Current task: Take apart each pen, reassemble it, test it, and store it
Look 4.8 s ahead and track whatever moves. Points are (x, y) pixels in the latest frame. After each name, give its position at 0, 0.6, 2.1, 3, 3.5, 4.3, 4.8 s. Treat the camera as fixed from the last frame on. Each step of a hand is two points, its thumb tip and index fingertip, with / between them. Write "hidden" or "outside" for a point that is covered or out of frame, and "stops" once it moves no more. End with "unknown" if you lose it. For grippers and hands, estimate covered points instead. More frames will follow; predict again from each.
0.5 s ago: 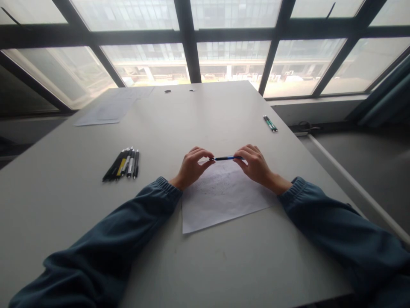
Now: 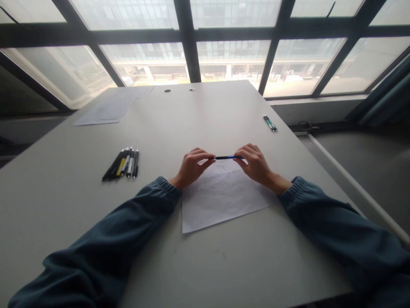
left hand: (215, 160)/(216, 158) (216, 161)/(216, 158) (214, 157)/(213, 161) (216, 160)/(215, 160) (215, 161)/(211, 171) (216, 164)/(218, 164) (217, 165)/(219, 163)
right hand: (234, 158)/(235, 159) (234, 159)/(234, 160) (233, 164)/(232, 165) stops

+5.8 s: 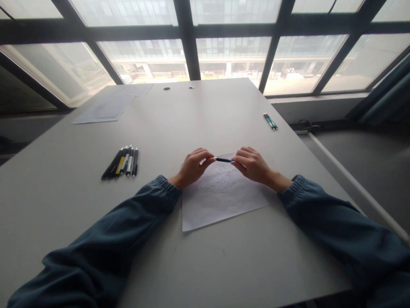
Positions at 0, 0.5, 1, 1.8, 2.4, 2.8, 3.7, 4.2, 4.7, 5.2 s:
blue pen with black grip: (230, 161) (230, 161) (229, 162) (230, 161) (230, 163) (231, 162) (230, 161) (230, 163) (233, 152) (249, 157)
right hand: (231, 163)/(233, 165) (231, 163)/(233, 165) (231, 165)/(233, 167) (231, 164)/(233, 166) (231, 165)/(233, 167) (231, 164)/(233, 166) (231, 165)/(233, 166) (230, 166)/(235, 166) (241, 146)/(237, 147) (258, 134)/(259, 147)

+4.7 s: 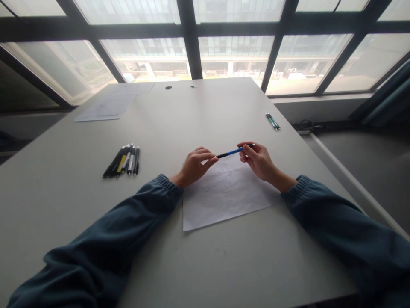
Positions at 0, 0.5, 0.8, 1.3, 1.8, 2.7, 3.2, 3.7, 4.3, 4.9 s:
blue pen with black grip: (234, 151) (251, 157) (252, 159) (253, 151) (253, 151) (229, 175) (230, 175) (248, 159) (238, 157) (230, 148)
left hand: (219, 160)/(217, 161) (218, 159)/(217, 166) (216, 157)/(215, 165) (213, 157)/(218, 156) (219, 166)/(222, 165) (220, 165)/(222, 165) (220, 165)/(223, 165) (220, 164)/(223, 163) (220, 161)/(221, 157) (214, 153)/(213, 152)
right hand: (244, 145)/(239, 147) (261, 133)/(261, 147) (260, 135)/(261, 147) (261, 135)/(248, 143) (242, 148)/(238, 149) (211, 180)/(218, 182) (216, 179)/(223, 181) (230, 155)/(237, 161) (231, 154)/(227, 156) (249, 138)/(241, 144)

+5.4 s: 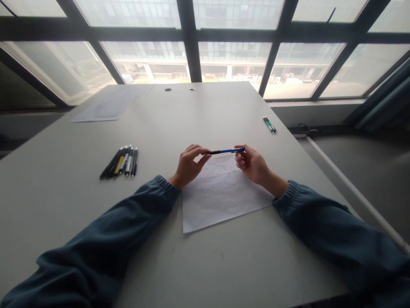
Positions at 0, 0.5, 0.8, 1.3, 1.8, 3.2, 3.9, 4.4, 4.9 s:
blue pen with black grip: (226, 151) (226, 150) (222, 148) (217, 149) (216, 152) (263, 133) (268, 124) stops
left hand: (211, 155)/(211, 154) (211, 154)/(209, 153) (206, 150)/(206, 152) (199, 146)/(200, 153) (199, 147)/(201, 148) (205, 153)/(207, 154) (207, 154)/(209, 154) stops
right hand: (243, 144)/(238, 148) (245, 142)/(236, 147) (240, 147)/(238, 147) (234, 153)/(232, 153) (233, 158)/(230, 160) (269, 142)/(269, 142) (269, 134)/(269, 135) stops

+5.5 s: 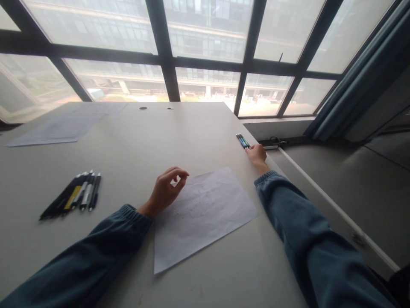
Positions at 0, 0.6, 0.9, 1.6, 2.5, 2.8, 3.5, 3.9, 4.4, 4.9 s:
white pen with black grip: (86, 192) (86, 192) (86, 192) (86, 192) (86, 192) (86, 192) (90, 193) (137, 175) (193, 176) (200, 172)
left hand: (184, 177)/(187, 178) (185, 179)/(188, 179) (186, 180)/(191, 181) (193, 188)/(195, 189) (82, 183)/(79, 185) (81, 185)/(75, 185) (95, 191)/(86, 195) (141, 174)/(139, 177) (197, 177)/(195, 176) (184, 176)/(185, 172)
right hand: (246, 150)/(250, 149) (248, 148)/(248, 148) (227, 160)/(227, 168) (217, 176)/(217, 179) (217, 176)/(218, 179) (217, 176)/(218, 179) (217, 176)/(218, 179) (217, 176)/(217, 179) (211, 175)/(209, 179) (217, 171)/(214, 168)

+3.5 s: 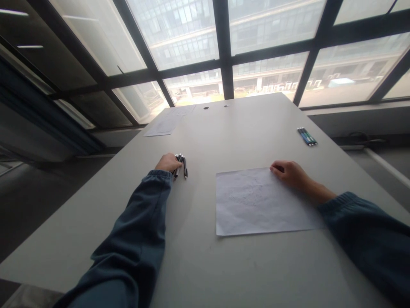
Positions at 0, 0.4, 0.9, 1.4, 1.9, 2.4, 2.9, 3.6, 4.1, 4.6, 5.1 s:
white pen with black grip: (179, 166) (209, 157) (251, 164) (257, 162) stops
left hand: (181, 165)/(177, 167) (211, 157)/(209, 159) (254, 166)/(251, 165) (241, 163)/(241, 160) (237, 163)/(237, 162) stops
right hand: (272, 168)/(271, 172) (271, 168)/(271, 171) (268, 166)/(264, 169) (274, 162)/(270, 160) (273, 162)/(274, 160) stops

